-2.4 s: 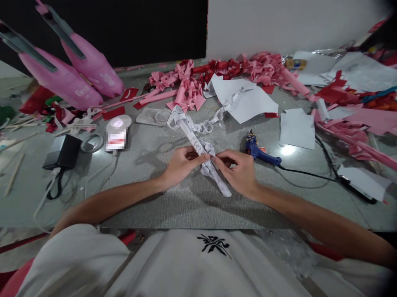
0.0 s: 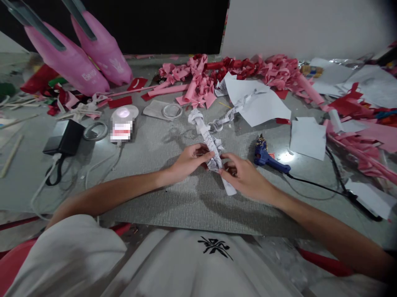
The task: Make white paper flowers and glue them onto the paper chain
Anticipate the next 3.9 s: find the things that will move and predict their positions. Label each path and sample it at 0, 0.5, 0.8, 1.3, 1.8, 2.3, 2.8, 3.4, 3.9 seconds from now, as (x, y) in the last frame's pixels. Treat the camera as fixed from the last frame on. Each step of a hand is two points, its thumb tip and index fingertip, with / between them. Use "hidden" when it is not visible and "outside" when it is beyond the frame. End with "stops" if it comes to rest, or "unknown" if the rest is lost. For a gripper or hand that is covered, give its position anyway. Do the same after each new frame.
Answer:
white rolled paper stem with curled strips: (213, 153) (213, 150) (211, 151) (214, 156) (213, 150) (217, 136) (206, 142) (209, 138) (209, 138)
blue hot glue gun: (263, 154) (263, 154) (263, 154) (263, 154) (263, 154) (263, 154) (263, 154) (261, 154) (256, 137)
left hand: (217, 152)/(213, 152) (216, 153)/(214, 151) (215, 153)/(213, 151) (219, 160)/(218, 158) (214, 150)/(215, 153) (205, 142)/(200, 154) (202, 136)/(205, 134) (202, 139)/(200, 150) (216, 159)/(212, 162)
right hand: (217, 170)/(215, 164) (220, 168)/(215, 163) (219, 171)/(219, 163) (222, 161)/(224, 150) (218, 167)/(223, 148) (231, 157)/(232, 150) (232, 158)/(227, 146) (273, 167)/(277, 163) (257, 153)/(250, 148)

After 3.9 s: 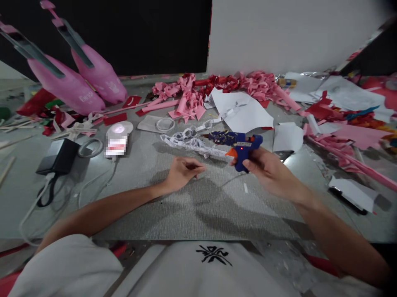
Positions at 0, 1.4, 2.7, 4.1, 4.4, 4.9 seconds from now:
blue hot glue gun: (239, 144) (218, 156) (227, 160) (226, 158) (222, 161) (222, 161)
left hand: (208, 167)/(205, 170) (217, 174)/(217, 177) (222, 179)/(217, 179) (221, 179)/(218, 177) (222, 179)/(215, 179) (223, 177)/(214, 181)
right hand: (242, 159)/(237, 154) (213, 175)/(217, 158) (233, 164)/(231, 162) (235, 163)/(232, 161) (230, 168)/(228, 165) (229, 169)/(227, 165)

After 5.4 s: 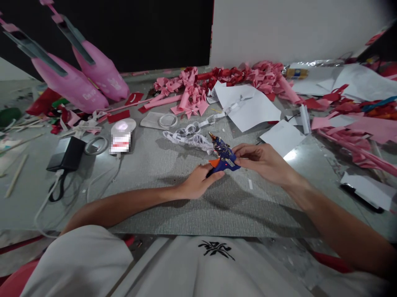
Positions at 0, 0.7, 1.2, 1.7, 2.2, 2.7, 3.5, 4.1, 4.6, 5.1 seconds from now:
blue hot glue gun: (225, 155) (225, 154) (224, 156) (226, 157) (229, 153) (229, 151) (224, 147) (219, 146) stops
short glue stick remnant: hidden hidden (235, 153) hidden hidden hidden (245, 160) hidden hidden (243, 153)
left hand: (225, 171)/(216, 178) (224, 169)/(216, 178) (224, 171)/(214, 179) (226, 174)/(218, 179) (236, 164)/(219, 174) (236, 162)/(220, 172) (232, 155)/(218, 168) (230, 155)/(221, 169) (209, 143)/(218, 170) (211, 142)/(217, 169)
right hand: (234, 162)/(233, 164) (236, 162)/(236, 165) (240, 160)/(234, 161) (232, 169)/(233, 169) (237, 163)/(234, 163) (238, 159)/(238, 162) (253, 167)/(249, 168) (264, 163)/(261, 165) (250, 144)/(248, 152) (246, 152)/(245, 153)

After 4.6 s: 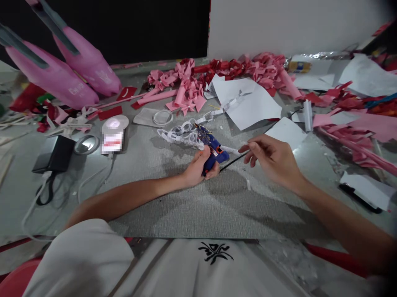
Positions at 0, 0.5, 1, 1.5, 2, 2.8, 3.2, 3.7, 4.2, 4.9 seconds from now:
short glue stick remnant: hidden (241, 153) (232, 157) (232, 161) (231, 161) (234, 162) (235, 160) (233, 161) stops
left hand: (205, 143)/(215, 170) (208, 142)/(214, 169) (232, 160)/(227, 160) (233, 159)/(227, 164) (233, 161)/(228, 163) (232, 161)/(226, 162) (232, 161)/(226, 161) (232, 161)/(226, 161) (231, 160)/(226, 160) (229, 156)/(224, 158)
right hand: (249, 144)/(247, 152) (245, 152)/(243, 153) (233, 159)/(232, 163) (229, 167)/(233, 163) (234, 162)/(233, 164) (240, 157)/(241, 161) (244, 152)/(239, 155) (236, 165)/(234, 151) (237, 160)/(231, 155) (234, 168)/(226, 158)

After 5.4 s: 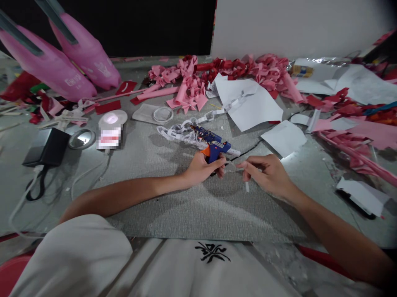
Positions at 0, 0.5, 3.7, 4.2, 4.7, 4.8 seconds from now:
blue hot glue gun: (214, 144) (215, 145) (223, 149) (220, 151) (218, 146) (216, 144)
short glue stick remnant: (232, 165) (230, 163) hidden (264, 188) stops
long translucent glue stick: hidden hidden hidden hidden (293, 102) (270, 116)
left hand: (231, 159)/(223, 161) (231, 161)/(225, 163) (224, 150)/(217, 154) (219, 148)/(222, 161) (223, 152)/(219, 152) (223, 152)/(218, 153)
right hand: (239, 165)/(242, 178) (233, 167)/(231, 162) unknown

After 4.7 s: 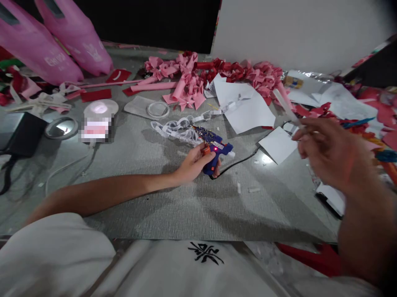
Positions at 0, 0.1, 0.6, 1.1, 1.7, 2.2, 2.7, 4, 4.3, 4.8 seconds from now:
blue hot glue gun: (215, 146) (213, 144) (213, 146) (213, 146) (214, 149) (216, 151) (217, 153) (218, 157) stops
long translucent glue stick: (288, 110) (266, 121) (240, 154) (238, 159) (240, 161) (239, 164) (241, 165) (241, 170) stops
left hand: (220, 153)/(215, 153) (220, 153)/(214, 153) (215, 151)/(215, 154) (217, 154)/(213, 154) (220, 160)/(216, 165) (224, 165)/(219, 170) (225, 167)/(219, 172) (227, 176)/(216, 178) stops
right hand: (309, 152)/(304, 138) (276, 133)/(271, 130) (257, 164)/(247, 153) (253, 168)/(246, 156) (255, 172)/(250, 159) (247, 173)/(241, 166) (247, 170)/(239, 168) (242, 174)/(234, 172) stops

